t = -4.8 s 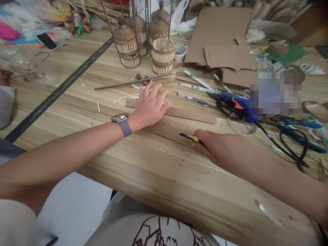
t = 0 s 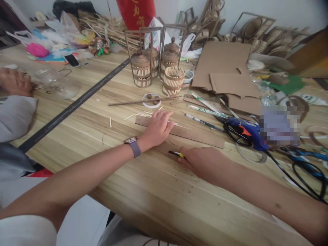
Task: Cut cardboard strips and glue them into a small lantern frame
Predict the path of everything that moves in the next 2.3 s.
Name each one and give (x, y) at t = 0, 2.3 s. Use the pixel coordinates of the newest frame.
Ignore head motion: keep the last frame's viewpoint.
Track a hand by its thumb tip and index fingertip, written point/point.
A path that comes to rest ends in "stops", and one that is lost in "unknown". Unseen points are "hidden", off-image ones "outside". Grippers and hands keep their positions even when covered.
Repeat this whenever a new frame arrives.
yellow and black utility knife: (182, 156) (278, 199)
long brown cardboard strip: (174, 152) (197, 165)
left hand: (173, 121)/(174, 113) (181, 134)/(180, 123)
right hand: (181, 158)/(186, 160) (263, 195)/(254, 192)

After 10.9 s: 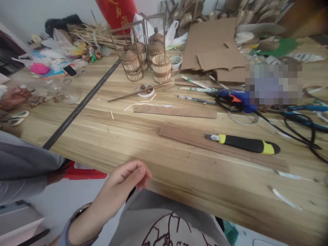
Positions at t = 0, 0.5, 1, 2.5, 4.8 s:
yellow and black utility knife: (241, 143) (241, 143) (241, 143) (178, 130) (200, 136)
long brown cardboard strip: (215, 146) (215, 146) (205, 140) (181, 138) (185, 138)
left hand: (146, 165)/(147, 179) (156, 155)/(155, 169) (164, 121)/(164, 126) (179, 117)/(180, 112) (179, 116)/(182, 113)

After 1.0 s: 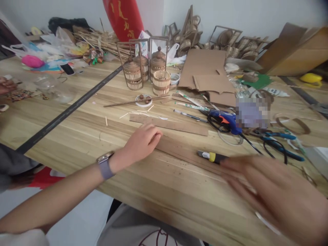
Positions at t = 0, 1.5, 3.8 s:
yellow and black utility knife: (219, 159) (174, 148) (195, 156)
long brown cardboard strip: (197, 158) (174, 151) (177, 153)
left hand: (160, 135)/(160, 140) (174, 132)/(175, 126) (174, 131)/(177, 128)
right hand: (225, 181)/(220, 166) (179, 153)/(185, 156) (198, 161)/(204, 165)

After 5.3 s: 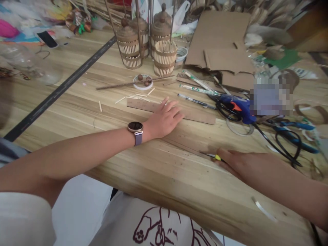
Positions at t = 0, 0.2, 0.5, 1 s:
yellow and black utility knife: hidden (239, 160) (234, 163) (221, 129)
long brown cardboard strip: (179, 141) (181, 141) (196, 157) (189, 150)
left hand: (179, 118)/(182, 117) (180, 120)/(181, 120) (190, 140)/(184, 138) (182, 148)/(186, 146)

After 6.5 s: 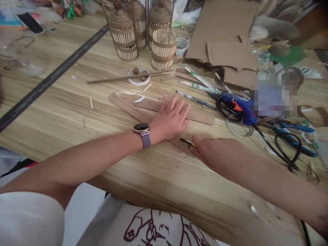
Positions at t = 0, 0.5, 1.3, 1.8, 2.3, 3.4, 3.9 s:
yellow and black utility knife: (193, 144) (190, 142) (184, 139) (230, 160) (228, 166) (177, 141) hidden
long brown cardboard strip: (151, 125) (151, 124) (152, 125) (152, 124) (165, 140) (164, 138) (172, 141)
left hand: (188, 120)/(188, 106) (188, 121)/(188, 107) (186, 110)/(185, 102) (187, 111)/(187, 104) (155, 100)/(159, 93) (158, 117)/(158, 102) (157, 117)/(158, 103)

